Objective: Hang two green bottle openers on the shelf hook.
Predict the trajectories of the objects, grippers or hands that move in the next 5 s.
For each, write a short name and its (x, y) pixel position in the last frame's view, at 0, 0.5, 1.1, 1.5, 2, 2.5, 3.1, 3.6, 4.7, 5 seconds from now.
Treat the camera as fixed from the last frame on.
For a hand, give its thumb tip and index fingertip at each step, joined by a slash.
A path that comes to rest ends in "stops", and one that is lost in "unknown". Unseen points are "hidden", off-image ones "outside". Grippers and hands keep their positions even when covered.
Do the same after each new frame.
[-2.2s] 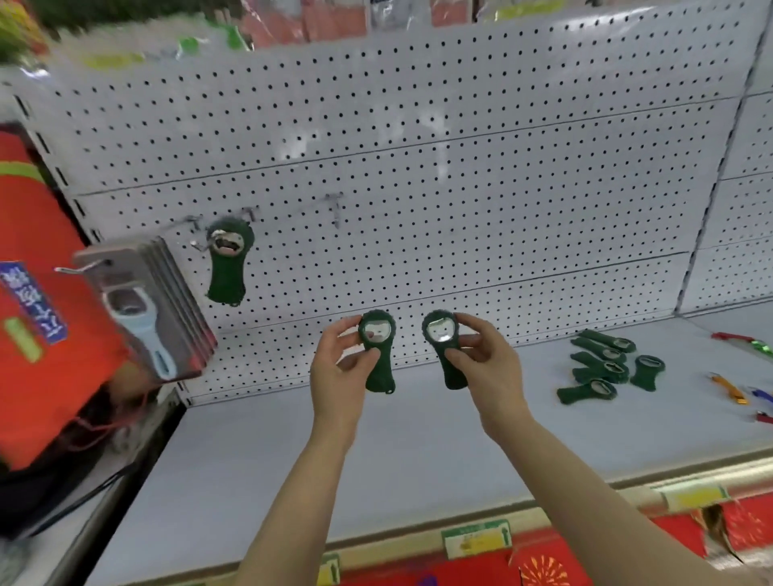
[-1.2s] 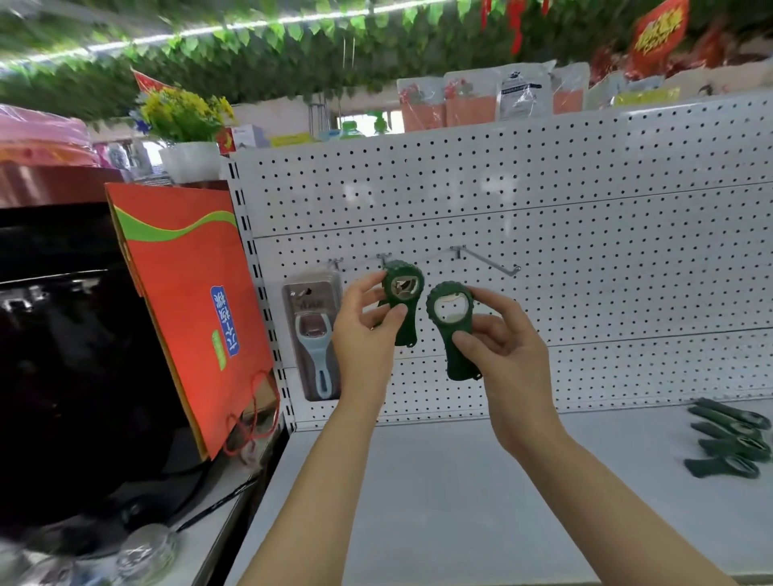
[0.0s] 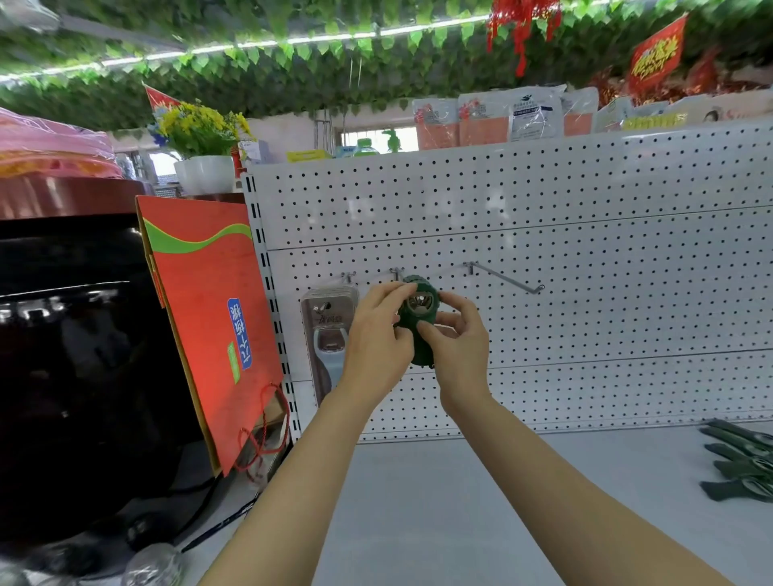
green bottle opener: (742, 470) (742, 470) (742, 470) (742, 470) (742, 470) (749, 480) (706, 419) (609, 405) (430, 326) (424, 323)
green bottle opener: outside outside outside outside outside outside outside (683, 422) (506, 361) (490, 355)
left hand: (390, 331)/(413, 284) (420, 324)/(411, 290) (567, 455)/(551, 420) (718, 498)/(697, 468) (766, 463)/(749, 451) (762, 491)/(746, 467) (724, 426)/(713, 400) (617, 394)/(601, 373) (430, 315)/(410, 296) (427, 306)/(410, 293)
right hand: (420, 325)/(434, 295) (436, 331)/(446, 309) (631, 420)/(628, 393) outside outside outside outside (676, 415)/(688, 381) (498, 357)/(513, 311) (483, 350)/(497, 306)

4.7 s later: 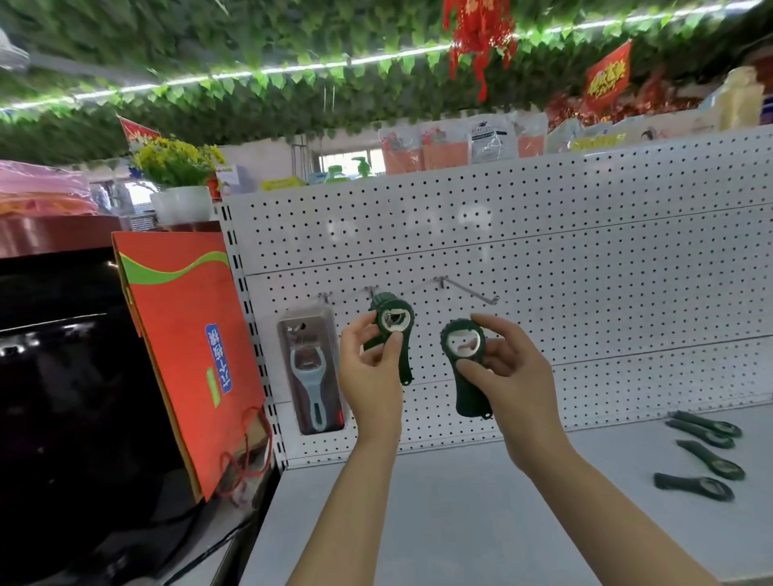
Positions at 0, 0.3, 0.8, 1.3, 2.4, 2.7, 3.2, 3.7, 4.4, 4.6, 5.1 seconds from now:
green bottle opener: (397, 340) (393, 337) (377, 328) (374, 334) hidden hidden hidden hidden hidden hidden hidden
green bottle opener: (467, 367) (453, 363) (405, 346) (395, 340) (384, 333) (384, 333) (384, 333) (384, 333) (384, 333) (384, 333) hidden
green bottle opener: (693, 486) (693, 486) (693, 486) (693, 486) (693, 486) (693, 486) (699, 489) (632, 467) (507, 422) (463, 412) (394, 341)
green bottle opener: (710, 459) (710, 459) (710, 459) (710, 459) (710, 459) (710, 459) (710, 459) (695, 455) (571, 430) (512, 431) (439, 397)
left hand: (397, 329)/(377, 312) (395, 321)/(378, 309) (377, 350)/(375, 295) (368, 353)/(381, 299) (580, 483)/(576, 458) (695, 495)/(677, 477) (705, 500)/(684, 474) (638, 458)/(630, 442) (508, 415)/(491, 389) (463, 405)/(451, 379) (399, 333)/(378, 304)
right hand: (458, 364)/(468, 321) (445, 359)/(453, 317) (399, 340)/(412, 303) (387, 334)/(401, 305) (708, 462)/(713, 436) outside (751, 469)/(746, 456) (714, 465)/(719, 442) (583, 416)/(579, 400) (523, 408)/(523, 395) (452, 367)/(450, 352)

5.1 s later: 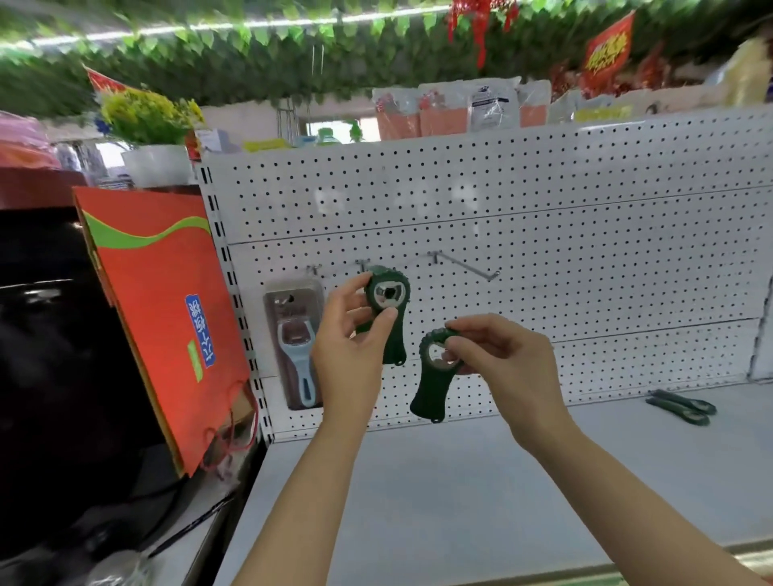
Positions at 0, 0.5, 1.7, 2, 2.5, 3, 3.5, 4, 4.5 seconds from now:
green bottle opener: (389, 315) (387, 311) (365, 308) hidden hidden hidden hidden hidden hidden
green bottle opener: (435, 375) (413, 346) (382, 314) (372, 311) stops
green bottle opener: (678, 410) (678, 410) (678, 410) (678, 410) (678, 410) (678, 410) (678, 410) (684, 417) (662, 424)
left hand: (394, 307)/(373, 276) (387, 302)/(376, 276) (375, 323)/(375, 270) (377, 354)/(371, 335) (607, 430)/(609, 399) (735, 437)/(729, 406) (694, 411)/(687, 406) (683, 422)/(678, 412) (670, 431)/(648, 415)
right hand: (450, 343)/(448, 328) (428, 311)/(426, 299) (395, 279)/(396, 272) (451, 321)/(450, 315) (669, 416)/(669, 399) outside outside (733, 405)/(725, 398) (687, 409)/(697, 395)

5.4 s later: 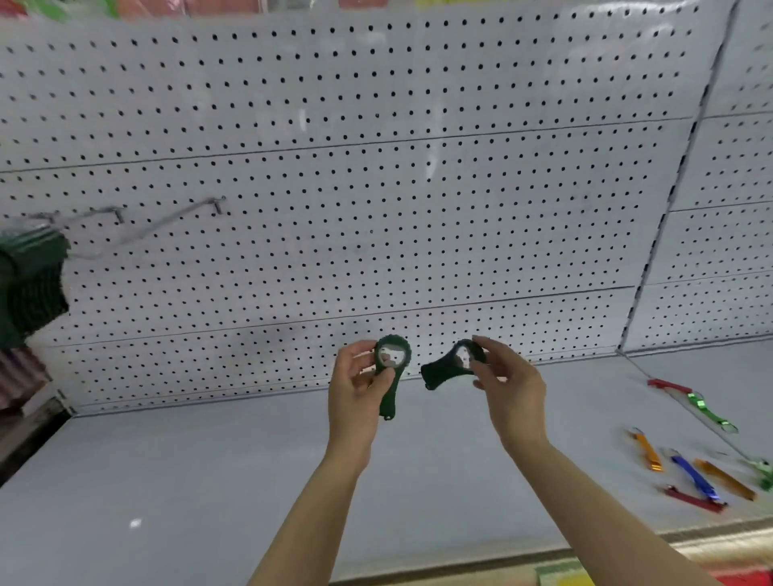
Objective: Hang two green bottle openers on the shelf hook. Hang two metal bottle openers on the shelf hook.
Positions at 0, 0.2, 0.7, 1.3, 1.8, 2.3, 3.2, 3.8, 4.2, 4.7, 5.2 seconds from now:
green bottle opener: (390, 376) (340, 389) (152, 464) outside outside outside hidden hidden hidden hidden hidden
green bottle opener: (452, 364) (393, 371) (213, 489) outside outside outside outside stops
left hand: (391, 372)/(379, 346) (342, 382)/(325, 353) (164, 450)/(118, 418) outside outside outside outside (296, 432)/(310, 390) (533, 496)/(546, 467) (639, 454)/(644, 437) (634, 422)/(612, 413)
right hand: (475, 363)/(472, 339) (424, 364)/(415, 338) (252, 445)/(233, 428) outside outside outside (17, 283)/(48, 265) (406, 443)/(418, 416) (692, 573)/(693, 545) outside/(766, 505) outside

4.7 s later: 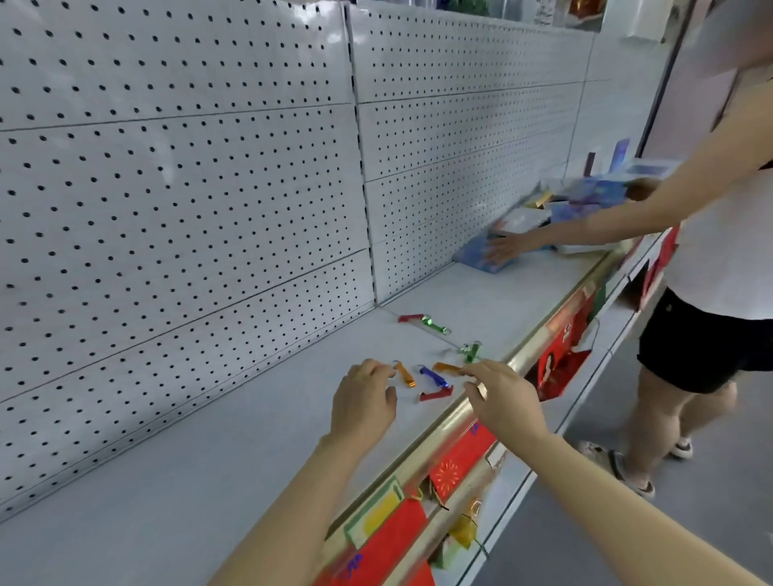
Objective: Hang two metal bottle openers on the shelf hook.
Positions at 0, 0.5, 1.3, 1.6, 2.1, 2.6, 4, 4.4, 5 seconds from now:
orange metal keychain bottle opener: (406, 375) (406, 375) (397, 370) (398, 365) (374, 337) (272, 363) hidden outside outside
green metal keychain bottle opener: (471, 353) (471, 353) (468, 358) (466, 358) (444, 327) (324, 353) hidden hidden hidden
left hand: (392, 379)/(393, 364) (396, 355)/(382, 355) (381, 352)/(378, 356) (381, 350)/(380, 353) (364, 337)/(364, 330) (260, 340)/(257, 328) unknown
right hand: (471, 386)/(463, 373) (477, 352)/(470, 347) (473, 341)/(466, 335) (476, 339)/(474, 342) (449, 311)/(446, 312) (335, 326)/(329, 325) unknown

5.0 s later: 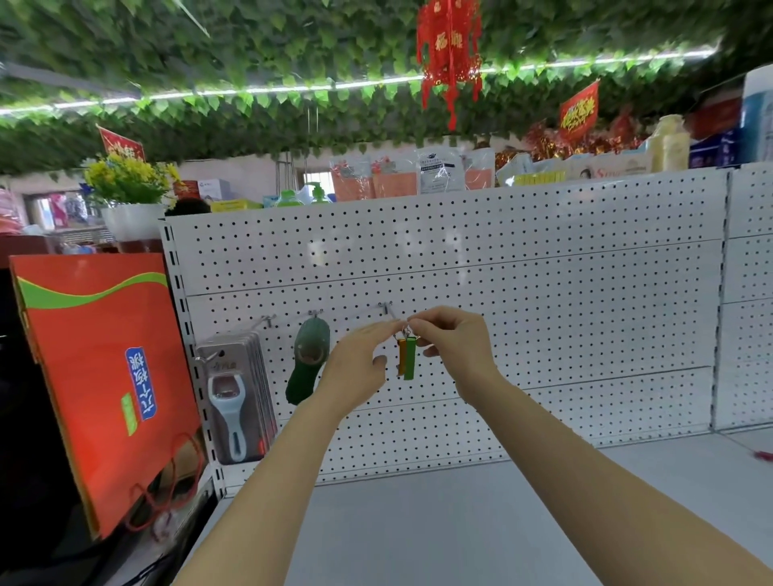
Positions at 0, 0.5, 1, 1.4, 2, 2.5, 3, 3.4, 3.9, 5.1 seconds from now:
red metal keychain bottle opener: (763, 455) (763, 455) (763, 455) (763, 455) (763, 455) (763, 455) (763, 455) hidden hidden (713, 408)
green metal keychain bottle opener: outside outside outside outside outside outside outside outside outside (750, 408)
left hand: (378, 355)/(401, 317) (376, 348)/(401, 312) (387, 324)/(385, 304) (464, 351)/(451, 325) (650, 446)/(629, 423) (745, 482)/(729, 468) outside/(770, 455) outside outside (697, 387)/(693, 378)
right hand: (413, 322)/(410, 324) (409, 325)/(405, 327) (446, 328)/(444, 323) (510, 350)/(510, 337) (759, 454)/(749, 438) outside outside outside outside (749, 391)/(750, 391)

